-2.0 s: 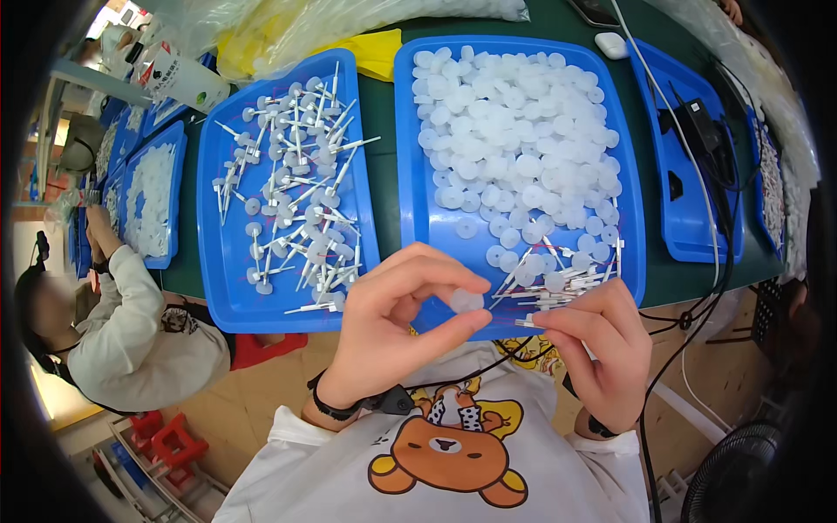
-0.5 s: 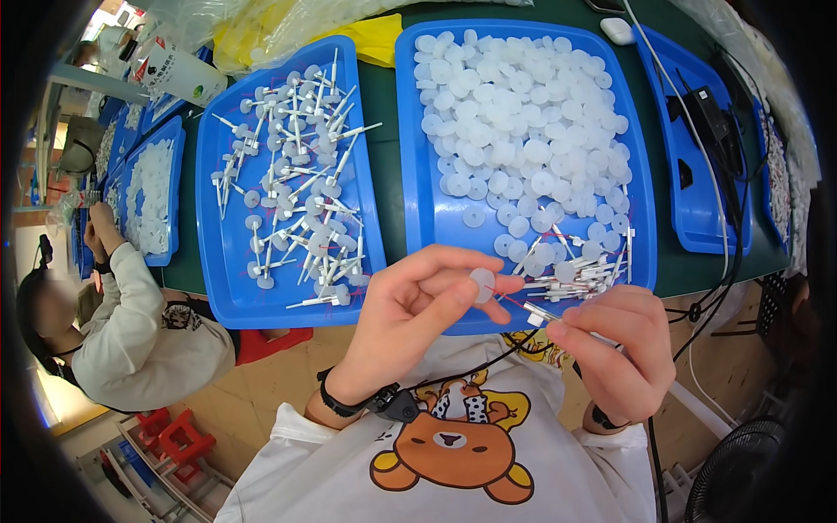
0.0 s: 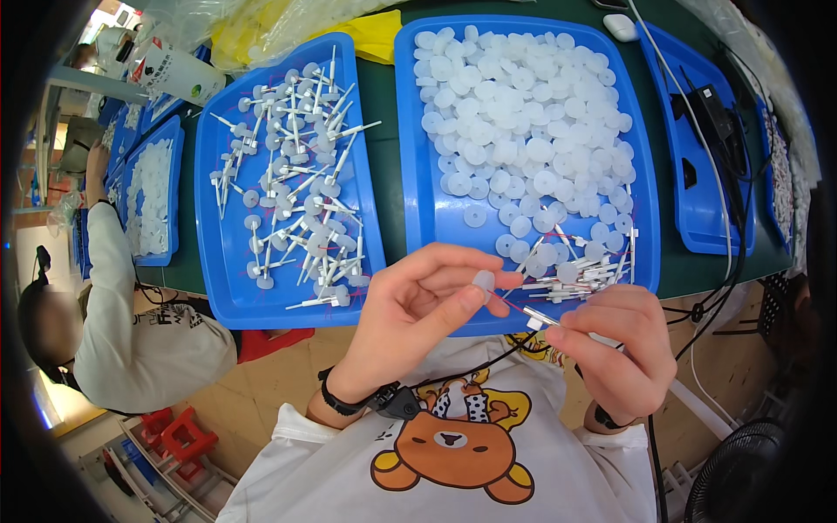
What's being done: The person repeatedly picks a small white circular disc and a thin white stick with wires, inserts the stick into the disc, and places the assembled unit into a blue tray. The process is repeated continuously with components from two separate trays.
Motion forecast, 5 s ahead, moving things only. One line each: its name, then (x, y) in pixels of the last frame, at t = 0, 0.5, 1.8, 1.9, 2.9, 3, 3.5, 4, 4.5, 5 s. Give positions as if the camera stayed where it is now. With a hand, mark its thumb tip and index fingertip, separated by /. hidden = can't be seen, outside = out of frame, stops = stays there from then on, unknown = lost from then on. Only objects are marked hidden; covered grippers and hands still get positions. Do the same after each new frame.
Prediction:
white plastic disc: (483, 285) (510, 315) hidden hidden hidden hidden hidden hidden hidden hidden
white plastic disc: hidden hidden hidden hidden hidden hidden (523, 261) (518, 295) (514, 294) (512, 303)
white stick with wires: hidden hidden hidden hidden (548, 303) (588, 291) (627, 292) (618, 349) (597, 358) (602, 356)
left hand: (478, 297)/(494, 262) (504, 343)/(520, 288) (434, 290)/(440, 263) (445, 290)/(455, 264) (513, 264)/(529, 232) (516, 265)/(536, 234) (511, 282)/(526, 253) (506, 312)/(514, 270) (502, 312)/(514, 270) (502, 322)/(517, 276)
right hand: (557, 364)/(552, 325) (534, 334)/(550, 302) (538, 293)/(531, 274) (534, 295)/(529, 276) (561, 301)/(563, 280) (575, 297)/(591, 282) (616, 290)/(635, 284) (589, 361)/(630, 337) (558, 369)/(604, 350) (582, 375)/(598, 352)

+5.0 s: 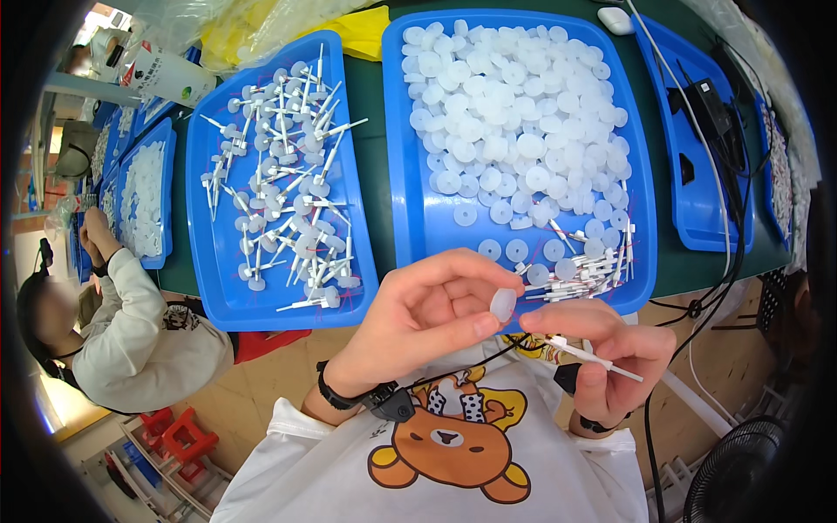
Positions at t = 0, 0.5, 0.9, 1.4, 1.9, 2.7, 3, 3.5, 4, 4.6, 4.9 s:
white plastic disc: (502, 305) (510, 314) (509, 306) (518, 316) (510, 327) (513, 332) (507, 331) (507, 348) hidden hidden hidden
white stick with wires: (595, 360) (605, 344) (594, 346) (578, 333) (565, 341) (538, 335) (527, 335) (516, 347) hidden hidden hidden
left hand: (492, 325)/(508, 277) (496, 342)/(519, 290) (498, 334)/(518, 283) (502, 343)/(525, 291) (498, 353)/(515, 306) (503, 353)/(512, 312) (495, 345)/(510, 310) (492, 367)/(511, 333) (280, 276)/(240, 251) (470, 271)/(495, 233) (483, 273)/(494, 244)
right hand: (575, 380)/(591, 356) (585, 350)/(612, 329) (558, 349)/(601, 329) (548, 333)/(577, 319) (549, 347)/(569, 328) (546, 344)/(546, 314) (534, 342)/(532, 320) (517, 352)/(503, 353) (532, 319)/(530, 302) (577, 244)/(577, 227) (587, 246)/(590, 230)

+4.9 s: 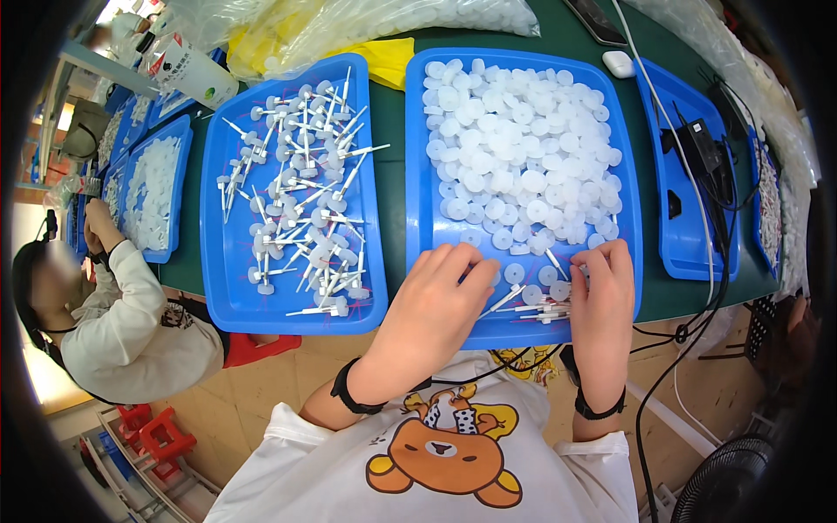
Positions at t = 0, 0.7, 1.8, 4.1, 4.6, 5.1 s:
white plastic disc: (494, 277) (489, 297) (511, 323) hidden hidden hidden
white stick with wires: hidden (542, 304) (543, 337) hidden hidden hidden
left hand: (482, 294)/(494, 268) (477, 317)/(499, 277) (502, 346)/(519, 300) (358, 444)/(363, 440) unknown
right hand: (578, 273)/(581, 259) (534, 338)/(524, 300) (509, 343)/(530, 309) unknown

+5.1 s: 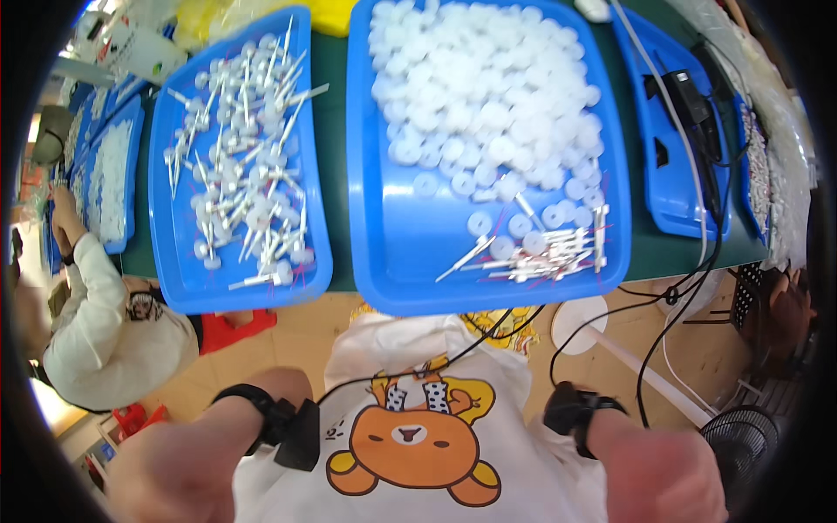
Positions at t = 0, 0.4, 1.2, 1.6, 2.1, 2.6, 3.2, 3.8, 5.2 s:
small white earbud: hidden (525, 347) (625, 162) (630, 175) stops
white plastic disc: (480, 224) (480, 224) hidden hidden hidden (412, 228) (415, 279) hidden (381, 237)
white stick with wires: (528, 209) (528, 209) (528, 209) (528, 209) (529, 207) (552, 197) (491, 327) (475, 337) (512, 299)
right hand: outside (501, 339)/(513, 302) (631, 168)/(639, 152) (632, 201)/(637, 188) (537, 204)/(543, 199) (569, 210)/(575, 200) (494, 325)/(491, 291) (476, 340)/(469, 307) (496, 291)/(494, 272)

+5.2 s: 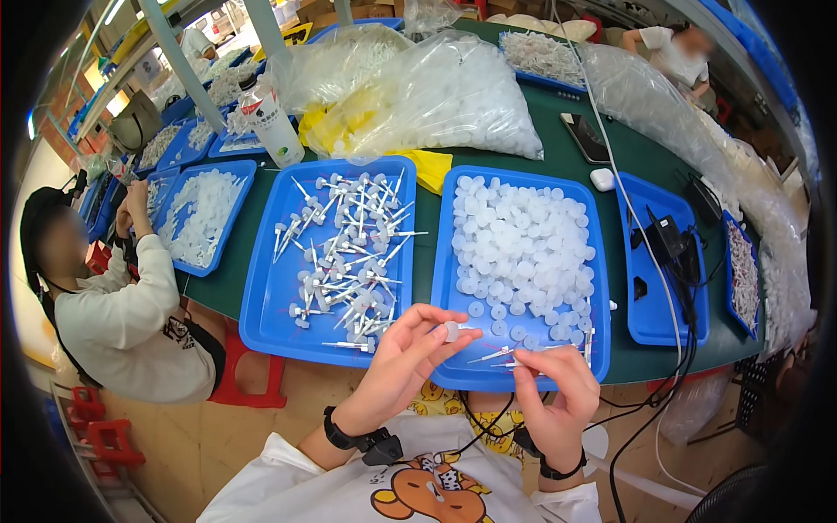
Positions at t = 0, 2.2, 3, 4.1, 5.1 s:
white plastic disc: (450, 332) (490, 383) hidden hidden hidden
white stick with wires: (526, 365) (506, 385) (432, 325) hidden hidden
white stick with wires: (492, 356) (492, 356) (492, 356) (564, 338) (557, 367)
left hand: (443, 329)/(448, 314) (483, 400)/(478, 382) (427, 333)/(426, 317) (470, 337)/(470, 326) (470, 352)/(474, 335)
right hand: (515, 372)/(516, 354) (506, 380)/(500, 384) (505, 359)/(507, 349) (547, 341)/(545, 329) (534, 364)/(535, 350)

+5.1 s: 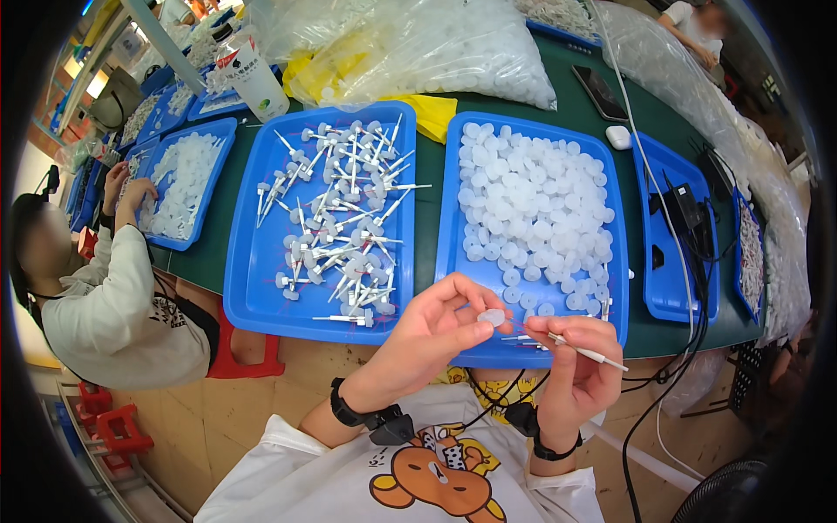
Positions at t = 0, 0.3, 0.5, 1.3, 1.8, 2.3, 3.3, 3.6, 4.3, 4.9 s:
white plastic disc: (492, 318) (498, 315) (499, 322) (503, 339) (497, 368) (494, 383) hidden hidden hidden hidden
white stick with wires: (588, 353) (576, 356) (577, 351) (539, 356) (517, 373) (504, 380) hidden hidden hidden hidden
white stick with wires: hidden hidden hidden hidden hidden hidden hidden hidden (584, 331) (559, 367)
left hand: (484, 328)/(488, 307) (481, 317)/(506, 293) (480, 324)/(506, 301) (499, 359)/(501, 323) (491, 388)/(494, 360) (485, 395)/(495, 373) (491, 345)/(508, 331) (524, 330)/(532, 313) (501, 351)/(507, 319) (483, 360)/(481, 314)
right hand: (557, 343)/(560, 328) (546, 346)/(550, 329) (548, 342)/(551, 327) (510, 357)/(521, 336) (505, 378)/(515, 359) (499, 388)/(493, 382) (574, 329)/(579, 316) (613, 336)/(616, 321) (587, 336)/(590, 324) (549, 370)/(561, 351)

